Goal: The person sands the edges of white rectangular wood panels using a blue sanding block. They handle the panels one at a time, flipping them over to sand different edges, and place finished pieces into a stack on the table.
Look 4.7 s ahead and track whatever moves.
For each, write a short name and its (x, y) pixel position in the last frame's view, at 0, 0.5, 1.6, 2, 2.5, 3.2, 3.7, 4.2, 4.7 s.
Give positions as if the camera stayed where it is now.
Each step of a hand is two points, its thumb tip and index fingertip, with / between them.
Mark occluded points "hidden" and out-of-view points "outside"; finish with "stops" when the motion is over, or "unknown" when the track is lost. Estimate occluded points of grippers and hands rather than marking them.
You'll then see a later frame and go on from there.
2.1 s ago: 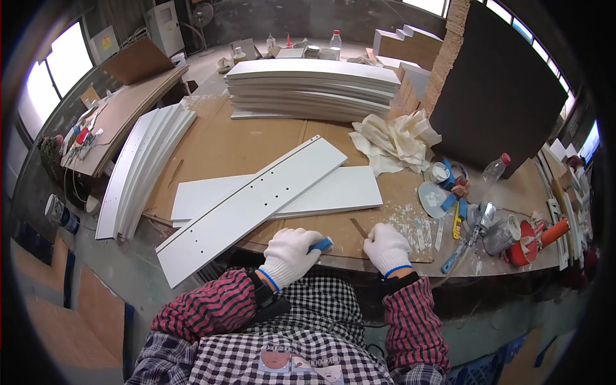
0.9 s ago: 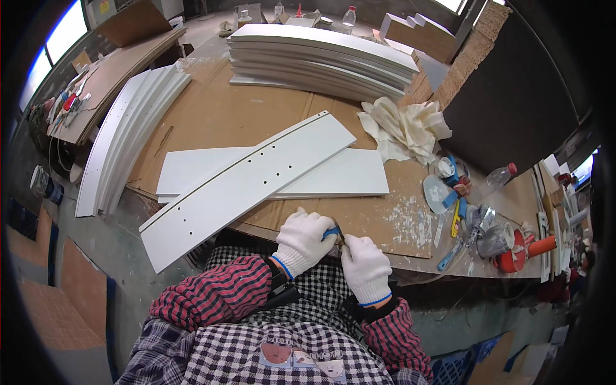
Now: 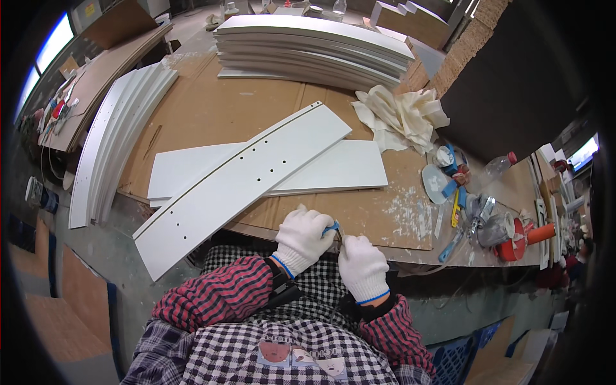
blue sanding block: (331, 228) (332, 226) (316, 232) (310, 231) (323, 261) (450, 148) (446, 147) (448, 149) (441, 172)
thin metal scraper blade: (339, 238) (338, 236) (396, 214) stops
left hand: (330, 231)/(328, 225) (327, 229)/(326, 221) (308, 226)/(318, 217) (300, 223)/(314, 215) (325, 256)/(322, 231) (290, 231)/(293, 224) (289, 231)/(292, 226) unknown
right hand: (344, 248)/(349, 247) (344, 254)/(349, 252) (405, 227)/(408, 222) (342, 279)/(340, 272) (335, 260)/(336, 237) (451, 148)/(454, 141) (448, 148)/(449, 141) (449, 150)/(450, 144) (444, 168)/(448, 163)

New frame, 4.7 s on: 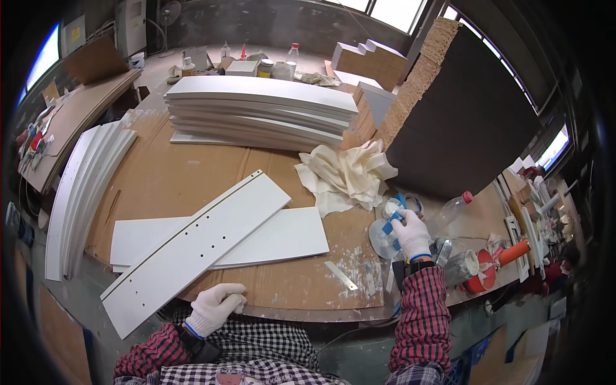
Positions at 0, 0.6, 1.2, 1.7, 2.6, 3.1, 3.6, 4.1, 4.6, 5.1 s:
blue sanding block: (392, 224) (397, 227) (254, 239) (120, 284) (102, 288) (111, 272) (127, 308) (133, 345) (130, 337) (129, 334)
white grooved wood panel: (194, 249) (194, 249) (190, 257) (168, 268) (142, 283) (127, 292) (127, 292) (134, 292) (136, 291) (141, 288)
left hand: (237, 298)/(241, 293) (212, 322)/(219, 316) (100, 319)/(129, 313) (121, 316)/(139, 308) (136, 316)/(148, 314) (126, 294)/(125, 288) (113, 297)/(126, 295) (124, 307)/(139, 309) stops
right hand: (394, 220)/(399, 213) (396, 230)/(399, 225) (253, 238)/(256, 228) (118, 289)/(120, 276) (105, 291)/(96, 281) (105, 274)/(110, 262) (127, 312)/(123, 298) (138, 344)/(123, 337) (135, 341)/(122, 330) (137, 340)/(120, 330)

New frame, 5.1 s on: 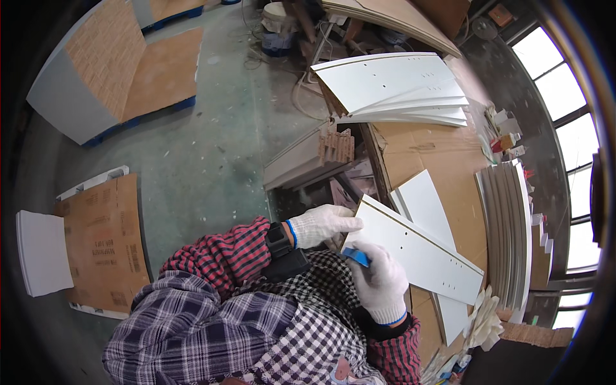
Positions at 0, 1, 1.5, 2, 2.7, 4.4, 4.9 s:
blue sanding block: (356, 256) (424, 294) (444, 341) (454, 360) (438, 354) (438, 345) (442, 356)
white grooved wood panel: (418, 257) (434, 264) (430, 257) (433, 261) (435, 268) stops
left hand: (361, 220)/(357, 232) (339, 275)/(344, 258) (358, 209)/(365, 216) (402, 215)/(401, 220) (428, 251)/(441, 222) (429, 259)/(436, 235) (428, 260)/(438, 234)
right hand: (349, 264)/(355, 244) (412, 294)/(413, 278) (427, 338)/(435, 327) (448, 361)/(447, 346) (423, 353)/(430, 347) (425, 344)/(430, 340) (433, 358)/(442, 350)

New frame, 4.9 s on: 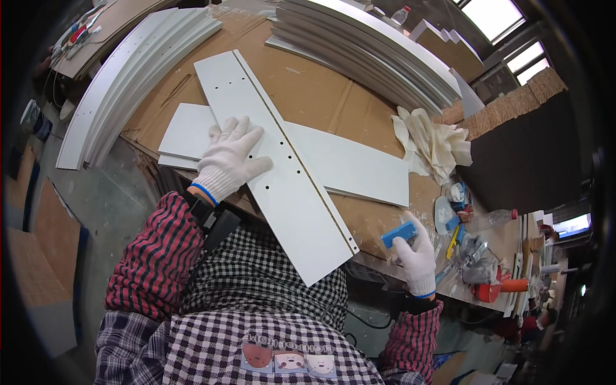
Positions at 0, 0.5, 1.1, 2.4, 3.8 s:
blue sanding block: (398, 234) (426, 227) stops
white grooved wood panel: (274, 164) (272, 164) (269, 153) (110, 119) (123, 76)
left hand: (264, 164)/(254, 132) (258, 159)/(252, 133) (245, 190)/(254, 182) (63, 224)/(71, 209) (74, 142)/(85, 131)
right hand: (398, 238)/(406, 218) (434, 228)/(443, 216) (332, 259)/(318, 264) (380, 182)/(350, 182) (319, 217)/(301, 212)

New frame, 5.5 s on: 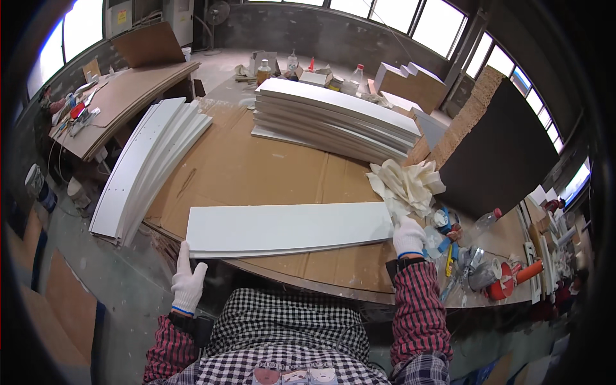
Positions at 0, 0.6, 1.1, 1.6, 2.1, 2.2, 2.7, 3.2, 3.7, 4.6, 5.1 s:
blue sanding block: (429, 253) (429, 253) (429, 253) (429, 253) (429, 253) (429, 253) (429, 253) (429, 253) (429, 253) (432, 232) (294, 216)
thin metal scraper blade: (395, 218) (294, 238) (196, 250) (215, 217) (187, 252) (183, 259) (287, 214) (320, 237) (370, 262) stops
white grooved wood panel: (292, 227) (282, 227) (268, 227) (267, 226) (263, 225) (260, 225) (261, 228) (288, 240) (297, 240) (299, 235) (258, 240)
left hand: (198, 267)/(182, 245) (201, 264)/(186, 245) (198, 266)/(186, 249) (204, 267)/(194, 249) (197, 269)/(189, 255) (194, 270)/(187, 254) (204, 262)/(190, 245) (186, 271)/(196, 271) (196, 265)/(202, 263) (191, 268)/(196, 265) (211, 264)/(217, 265)
right hand: (398, 228)/(398, 228) (338, 214)/(339, 216) (218, 245)/(215, 239) (221, 228)/(215, 222) (205, 233)/(205, 229) (200, 255)/(198, 252) (292, 220)/(289, 220) (329, 246)/(324, 242) (426, 258)/(430, 256) (431, 236)/(437, 234) (296, 224)/(297, 217)

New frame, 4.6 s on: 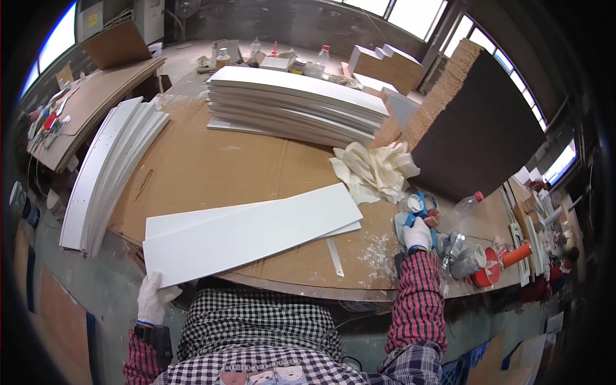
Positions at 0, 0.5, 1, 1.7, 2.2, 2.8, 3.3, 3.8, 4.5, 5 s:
blue sanding block: (410, 221) (239, 217) (147, 232) (155, 225) (377, 231) (392, 237) (402, 242) stops
thin metal scraper blade: (335, 256) (335, 256) (335, 256) (335, 256) (335, 256) (335, 256) (328, 260) (327, 259) (326, 260) (348, 212)
white grooved wood panel: (255, 234) (211, 242) (224, 232) (222, 230) (204, 246) (216, 244) (216, 244) (251, 235) (242, 252) (240, 254)
left hand: (154, 272)/(161, 268) (173, 267)/(182, 267) (184, 267)/(190, 264) (182, 268)/(189, 265) (158, 260)/(157, 262) (160, 259)/(144, 239) (189, 308)/(196, 309) (158, 267)/(173, 265) (157, 284)/(149, 271) (151, 287)/(158, 279)
right hand: (409, 225)/(417, 223) (250, 222)/(252, 215) (161, 235)/(160, 221) (168, 229)/(173, 213) (374, 231)/(379, 223) (390, 238)/(400, 230) (340, 268)/(347, 267) (337, 270)/(341, 266) (337, 271)/(343, 268) (356, 223)/(357, 219)

